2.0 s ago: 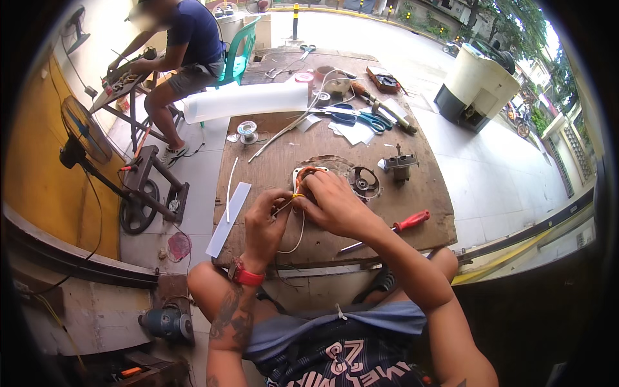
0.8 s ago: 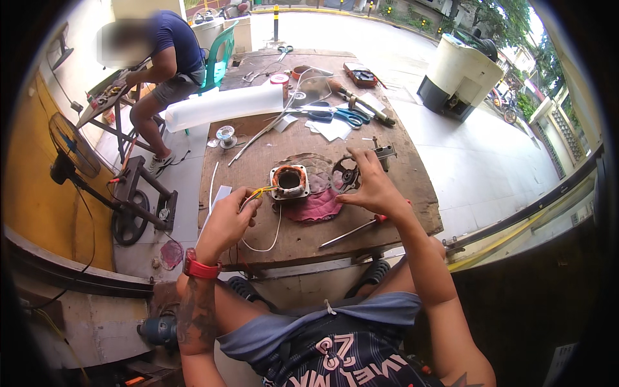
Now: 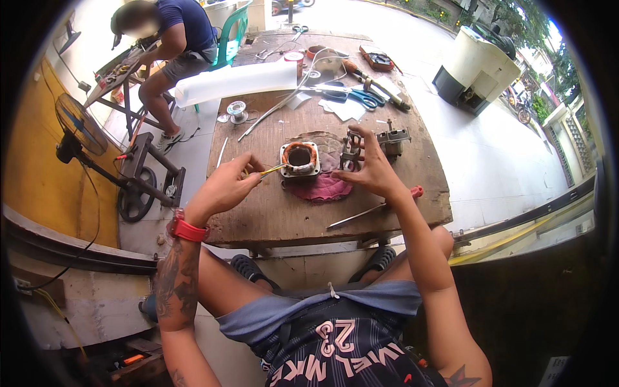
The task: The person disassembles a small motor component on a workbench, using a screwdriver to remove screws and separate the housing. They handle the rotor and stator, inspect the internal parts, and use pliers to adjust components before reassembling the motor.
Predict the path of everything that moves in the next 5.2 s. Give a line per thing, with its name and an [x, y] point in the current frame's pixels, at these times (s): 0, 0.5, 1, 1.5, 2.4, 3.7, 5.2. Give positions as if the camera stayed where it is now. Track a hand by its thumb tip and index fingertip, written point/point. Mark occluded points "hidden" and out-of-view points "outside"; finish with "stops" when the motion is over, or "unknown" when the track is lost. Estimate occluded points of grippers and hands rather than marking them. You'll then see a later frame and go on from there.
dark vented motor end cover: [352, 153] [348, 153] [306, 150] [286, 158] [281, 161] [284, 168] [302, 161]
left hand: [260, 174]/[259, 171] [237, 175]/[235, 179] [241, 158]/[243, 151] [259, 162]/[270, 166] [249, 154]/[265, 156] [257, 176]/[256, 166] [280, 178]/[273, 164]
right hand: [334, 174]/[350, 125] [332, 175]/[348, 128] [307, 180]/[303, 120] [294, 183]/[270, 131] [296, 177]/[262, 143] [301, 182]/[260, 149] [313, 184]/[286, 137]

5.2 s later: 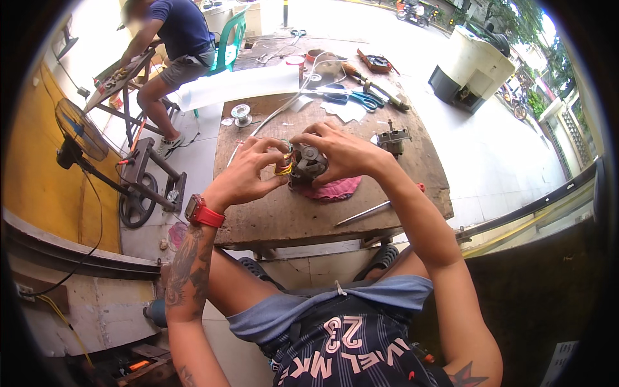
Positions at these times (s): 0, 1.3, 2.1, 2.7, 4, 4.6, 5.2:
copper-wound motor stator with lead wires: [302, 171] [300, 172] [300, 173] [313, 168] [333, 158] [340, 144] [340, 144]
left hand: [286, 178]/[280, 166] [221, 178]/[209, 173] [216, 189]/[208, 175] [294, 183]/[303, 148] [317, 144]/[310, 134] [279, 150]/[266, 126] [280, 146]/[275, 130]
right hand: [319, 184]/[292, 139] [308, 187]/[290, 145] [308, 187]/[295, 144] [345, 180]/[345, 147] [333, 157]/[326, 152] [390, 116]/[401, 119] [387, 125]/[392, 124]

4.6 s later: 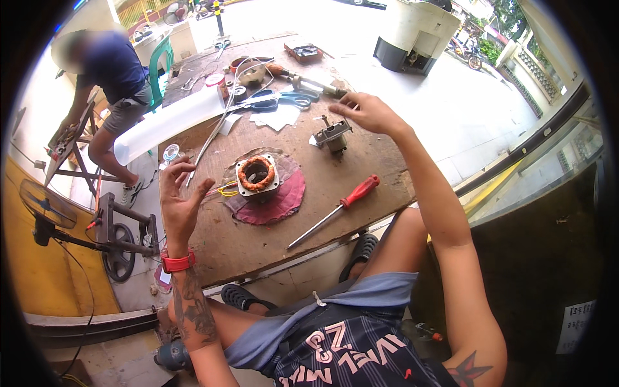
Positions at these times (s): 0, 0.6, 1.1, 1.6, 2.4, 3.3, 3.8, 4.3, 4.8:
silver motor housing with rotor and shaft: [333, 135] [334, 139] [344, 141] [322, 125] [206, 170] [258, 176] [251, 175] [275, 169] [294, 142]
red-handled screwdriver: [340, 207] [340, 207] [340, 207] [340, 207] [348, 196] [397, 137] stops
left hand: [213, 185]/[195, 163] [210, 183]/[201, 167] [319, 145]/[321, 131] [324, 138]/[295, 108] [237, 181]/[187, 145] [284, 199]/[237, 130] [285, 197]/[238, 139] [306, 188]/[267, 146] [320, 160]/[291, 131]
right hand: [322, 111]/[340, 107] [324, 119]/[332, 116] [347, 126]/[349, 121] [335, 105]/[330, 109] [356, 199]/[350, 186] [262, 150]/[256, 144] [295, 128]/[294, 130] [299, 166]/[294, 150] [309, 143]/[311, 131]

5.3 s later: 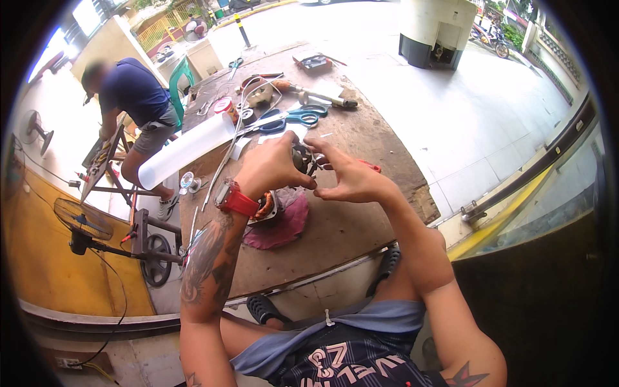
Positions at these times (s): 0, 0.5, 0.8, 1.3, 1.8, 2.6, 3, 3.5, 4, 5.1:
silver motor housing with rotor and shaft: [303, 158] [310, 156] [297, 145] [294, 151] [288, 155] [253, 188] [253, 191] [256, 197] [260, 200] [262, 194]
red-handled screwdriver: [367, 165] [367, 165] [367, 165] [367, 165] [367, 165] hidden hidden hidden hidden [344, 157]
left hand: [310, 187]/[291, 143] [317, 175]/[295, 132] [309, 142]/[293, 133] [297, 144]/[285, 135] [292, 142]/[287, 140] [258, 208]/[241, 163] [256, 211]/[241, 166] [261, 217]/[247, 175] [263, 220]/[250, 180] [277, 217]/[255, 176]
right hand: [315, 193]/[308, 138] [293, 193]/[310, 133] [298, 176]/[312, 127] [317, 139]/[308, 142] [313, 139]/[303, 141] [241, 178]/[241, 171] [243, 179]/[241, 171] [247, 189]/[245, 180] [253, 193]/[252, 187] [343, 162]/[351, 151]

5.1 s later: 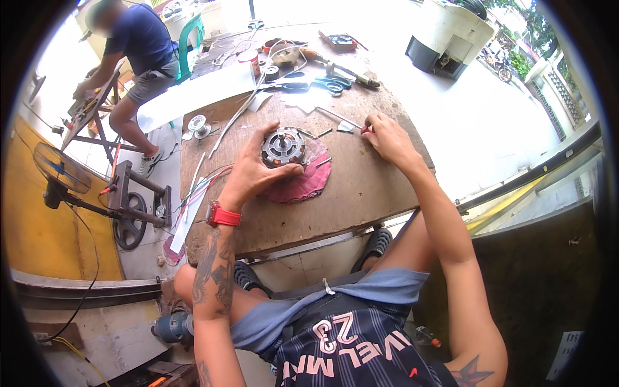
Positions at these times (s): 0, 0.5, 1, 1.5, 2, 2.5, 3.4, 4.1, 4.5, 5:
red-handled screwdriver: [364, 129] [304, 103] [257, 87] [275, 135] [340, 82] [316, 133] [320, 154] stops
long metal screw: [325, 133] [325, 133] [325, 133] [325, 133] [325, 133] [321, 135] hidden [266, 135] [272, 133] hidden
right hand: [361, 133]/[369, 125] [300, 101]/[311, 85] [268, 95]/[271, 77] [283, 152]/[281, 129] [319, 96]/[325, 83] [327, 139]/[333, 132] [284, 143]/[279, 134] [293, 137]/[276, 128] [287, 144]/[284, 129] [287, 144]/[288, 130]

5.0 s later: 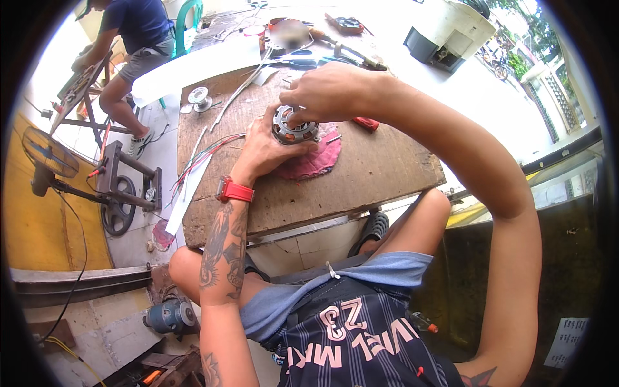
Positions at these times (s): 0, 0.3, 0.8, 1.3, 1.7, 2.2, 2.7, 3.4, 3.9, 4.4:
copper-wound motor stator with lead wires: [295, 135] [295, 136] [295, 136] [295, 135] [294, 134] [288, 132] [280, 137] [294, 133] stops
silver motor housing with rotor and shaft: [294, 125] [294, 125] [295, 126] [295, 124] [294, 124] [291, 121] [291, 129] [307, 130] stops
left hand: [311, 151]/[282, 106] [312, 150]/[283, 107] [309, 152]/[282, 105] [313, 150]/[286, 104] [311, 150]/[283, 104] [304, 149]/[281, 109] [305, 149]/[262, 98] [322, 155]/[290, 102] [314, 151]/[297, 107] [314, 152]/[300, 107]
right hand: [299, 118]/[299, 104] [300, 119]/[285, 108] [295, 120]/[303, 105] [316, 117]/[302, 95] [297, 118]/[295, 104] [309, 165]/[309, 103] [286, 165]/[309, 124] [317, 162]/[338, 105] [331, 137]/[328, 115] [325, 133]/[324, 121]

